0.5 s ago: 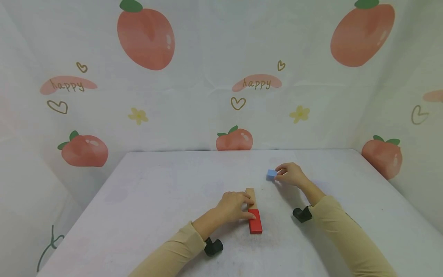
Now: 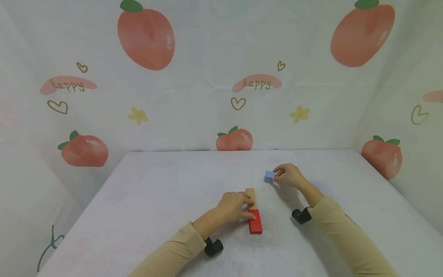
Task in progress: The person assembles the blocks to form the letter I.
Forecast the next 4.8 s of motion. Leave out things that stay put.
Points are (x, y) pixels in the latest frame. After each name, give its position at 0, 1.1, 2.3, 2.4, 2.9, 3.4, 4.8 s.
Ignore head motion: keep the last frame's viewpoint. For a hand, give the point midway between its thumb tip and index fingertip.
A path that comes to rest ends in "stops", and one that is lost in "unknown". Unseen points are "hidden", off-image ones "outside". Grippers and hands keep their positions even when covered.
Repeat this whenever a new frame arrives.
small blue cube block: (269, 176) (263, 179) (258, 181) (257, 181) (256, 182) (255, 182) (250, 183)
right hand: (273, 178) (265, 181) (260, 183) (260, 183) (259, 184) (257, 184) (252, 184)

